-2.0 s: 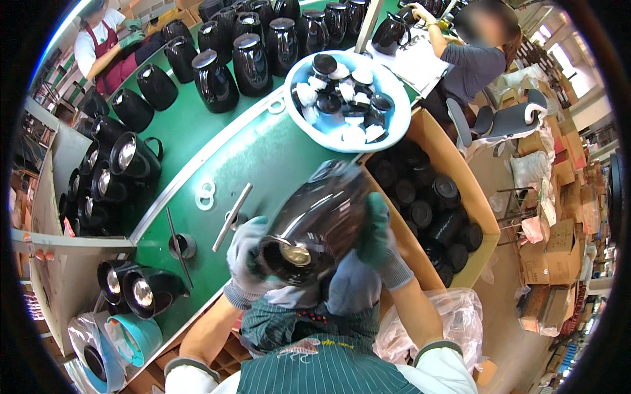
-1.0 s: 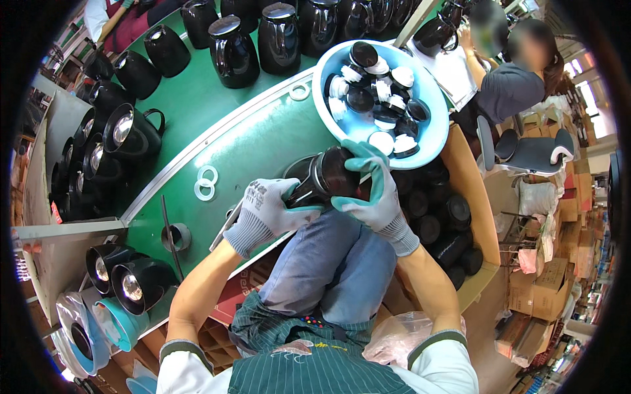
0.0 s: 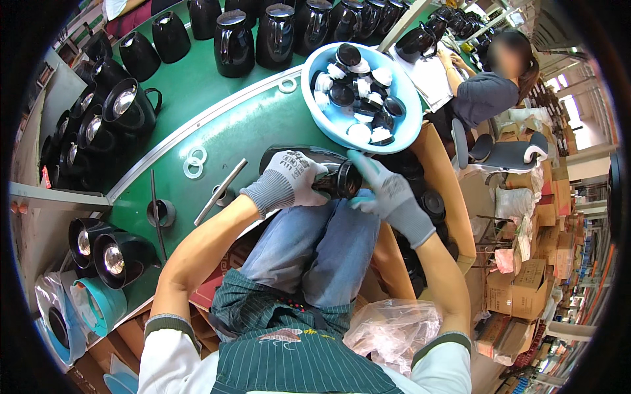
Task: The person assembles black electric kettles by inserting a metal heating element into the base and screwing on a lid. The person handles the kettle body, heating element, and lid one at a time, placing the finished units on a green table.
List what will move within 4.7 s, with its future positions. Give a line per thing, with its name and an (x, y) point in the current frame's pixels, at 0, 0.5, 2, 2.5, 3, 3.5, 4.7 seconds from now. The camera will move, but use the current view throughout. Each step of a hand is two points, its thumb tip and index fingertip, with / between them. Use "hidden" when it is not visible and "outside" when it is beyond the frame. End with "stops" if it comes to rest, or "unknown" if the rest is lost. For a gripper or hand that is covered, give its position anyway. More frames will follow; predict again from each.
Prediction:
black kettle body: (304, 172) (304, 172) (204, 59) stops
black and white screw lid: (349, 179) (353, 179) (195, 31) stops
black kettle body: (130, 106) (130, 106) (128, 110) (312, 190) (387, 240) hidden (296, 249)
left hand: (320, 201)/(313, 179) (323, 200)/(319, 179) (138, 122)/(131, 114) (274, 245)/(287, 220) unknown
right hand: (350, 204)/(355, 151) (342, 194)/(356, 165) (332, 201)/(333, 182) (314, 246)/(325, 220) (346, 306)/(377, 277) (402, 267)/(423, 269) (365, 289)/(387, 244)

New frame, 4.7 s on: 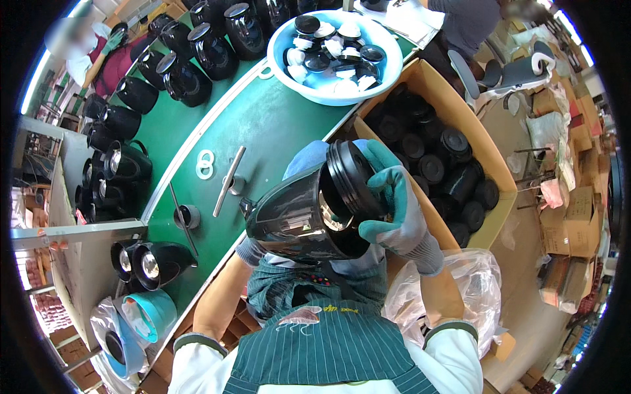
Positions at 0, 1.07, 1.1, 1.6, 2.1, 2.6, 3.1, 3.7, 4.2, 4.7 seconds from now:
black kettle body: (301, 215) (312, 208) (317, 209) (300, 214) (300, 213) (300, 213) (293, 202) (316, 218) (388, 224) (325, 231)
round black threaded base cap: (355, 182) (382, 193) (388, 198) (377, 208) (376, 207) (361, 211) (370, 193) (384, 222) (356, 223) (323, 224)
left hand: (293, 224)/(303, 194) (274, 205)/(274, 179) (270, 204)/(270, 176) (255, 201)/(257, 186) (250, 202)/(252, 184) (245, 197)/(262, 187) (255, 205)/(244, 174) (284, 217)/(294, 174) (343, 270)/(354, 179) (231, 194)/(209, 180)
right hand: (353, 234)/(373, 181) (372, 212)/(373, 171) (378, 199)/(373, 175) (367, 234)/(365, 167) (367, 198)/(357, 177) (350, 248)/(349, 176) (372, 180)/(359, 148) (378, 214)/(375, 187) (421, 196)/(391, 176) (317, 248)/(312, 195)

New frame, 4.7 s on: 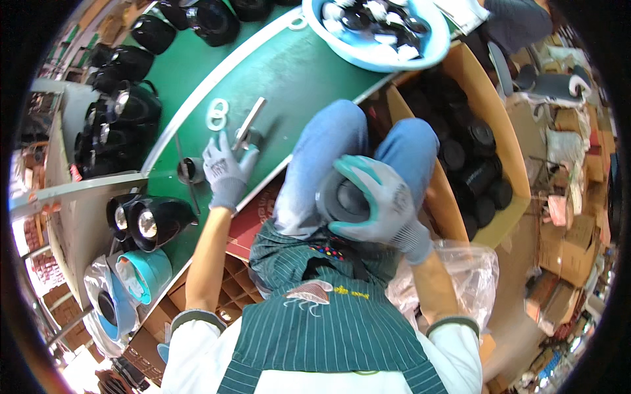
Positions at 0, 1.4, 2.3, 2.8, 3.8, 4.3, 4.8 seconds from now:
black kettle body: (347, 202) (342, 224) (342, 224) (342, 224) (292, 84) (311, 86) (311, 84)
round black threaded base cap: (348, 195) (342, 210) (342, 210) (342, 210) hidden hidden hidden
metal T-handle socket wrench: (247, 130) (338, 194) (312, 178) (237, 131) (233, 131) stops
black and white screw lid: hidden hidden hidden hidden (404, 45) (365, 31) (333, 60)
left hand: (244, 148)/(221, 131) (355, 162)/(352, 152) (380, 105)/(397, 130) (238, 138)/(229, 129) (291, 114)/(253, 43) (313, 114)/(270, 47) (326, 107)/(297, 43)
right hand: (340, 222)/(345, 163) (377, 277)/(380, 262) (308, 289)/(296, 270) (342, 258)/(377, 186) (388, 47)/(394, 40) (368, 55)/(364, 14) (343, 75)/(332, 33)

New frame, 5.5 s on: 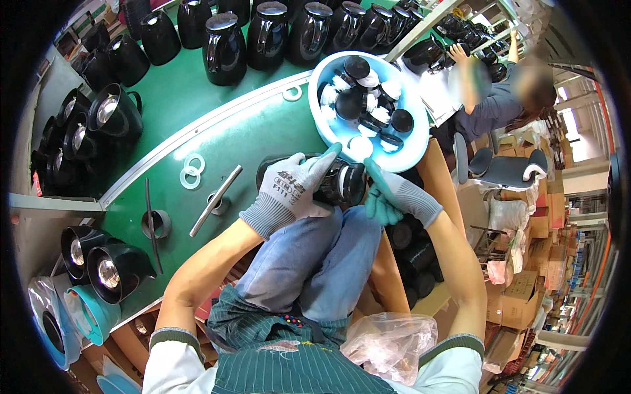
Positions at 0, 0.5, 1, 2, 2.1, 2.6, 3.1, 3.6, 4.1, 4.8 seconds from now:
black kettle body: (301, 179) (319, 176) (311, 180) (303, 174) (298, 169) (303, 176) (177, 77) (194, 66) stops
black and white screw lid: (352, 184) (353, 183) (348, 185) (330, 175) (329, 167) (348, 178) (170, 45) (185, 39) stops
black kettle body: (118, 271) (118, 271) (118, 271) (118, 271) (118, 271) (118, 271) (118, 271) (118, 271) (116, 273) (295, 250)
left hand: (326, 208)/(335, 145) (325, 211)/(331, 146) (321, 211)/(324, 145) (311, 197)/(309, 157) (305, 193)/(304, 149) (335, 206)/(328, 173) (186, 66)/(174, 72) (194, 136)/(169, 112) (132, 305)/(121, 297) (212, 255)/(218, 216)
right hand: (363, 172)/(370, 203) (361, 159)/(367, 176) (343, 185)/(366, 148) (327, 198)/(336, 145) (323, 187)/(334, 140) (345, 176)/(364, 149) (365, 224)/(358, 200) (348, 216)/(349, 192) (268, 256)/(253, 223) (353, 321)/(377, 299)

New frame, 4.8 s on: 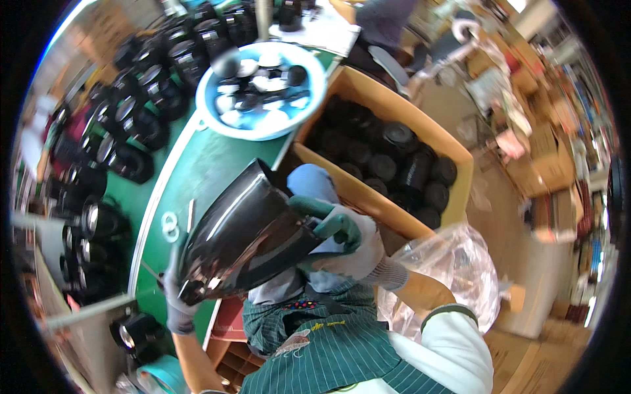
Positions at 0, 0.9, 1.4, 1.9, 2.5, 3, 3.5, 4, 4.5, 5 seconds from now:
black kettle body: (246, 234) (239, 258) (255, 251) (262, 249) (257, 242) (278, 237) (268, 209) (260, 207) (298, 230) (290, 243)
round black threaded base cap: hidden hidden (307, 209) (310, 226) (315, 215) (336, 211) (331, 172) (324, 184) (350, 200) (346, 205)
left hand: (196, 272)/(182, 241) (229, 242)/(222, 222) (231, 244)/(232, 225) (223, 248)/(220, 241) (206, 251)/(194, 237) (235, 244)/(224, 217) (212, 232)/(207, 201) (203, 215)/(196, 196) (252, 234)/(250, 220) (261, 248)/(245, 231)
right hand: (307, 268)/(314, 236) (358, 198)/(383, 177) (319, 261)/(297, 172) (307, 276)/(290, 191) (303, 220)/(297, 186) (333, 190)/(311, 187) (333, 159)/(308, 158) (332, 178)/(310, 158) (348, 184)/(331, 177) (354, 176)/(337, 173)

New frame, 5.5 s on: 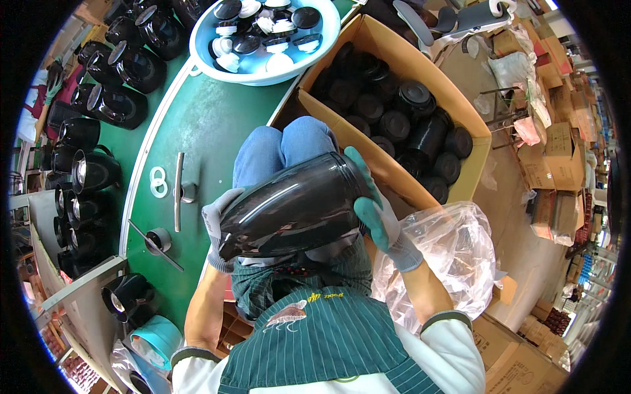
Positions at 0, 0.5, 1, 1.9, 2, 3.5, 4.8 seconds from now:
black kettle body: (293, 207) (277, 231) (271, 231) (245, 204) (243, 205) (350, 200) (299, 217)
round black threaded base cap: (357, 189) (342, 231) (335, 233) (330, 171) (325, 172) hidden (301, 203)
left hand: (252, 211)/(242, 192) (229, 221)/(245, 211) (245, 229)/(257, 205) (187, 210)/(185, 192) (186, 207)/(184, 192) (281, 290)/(253, 193) (235, 245)/(223, 234)
right hand: (355, 204)/(350, 153) (335, 303)/(333, 219) (337, 295)/(342, 187) (320, 175)/(312, 145) (318, 175)/(308, 143) (360, 143)/(323, 138) (316, 238)/(298, 173)

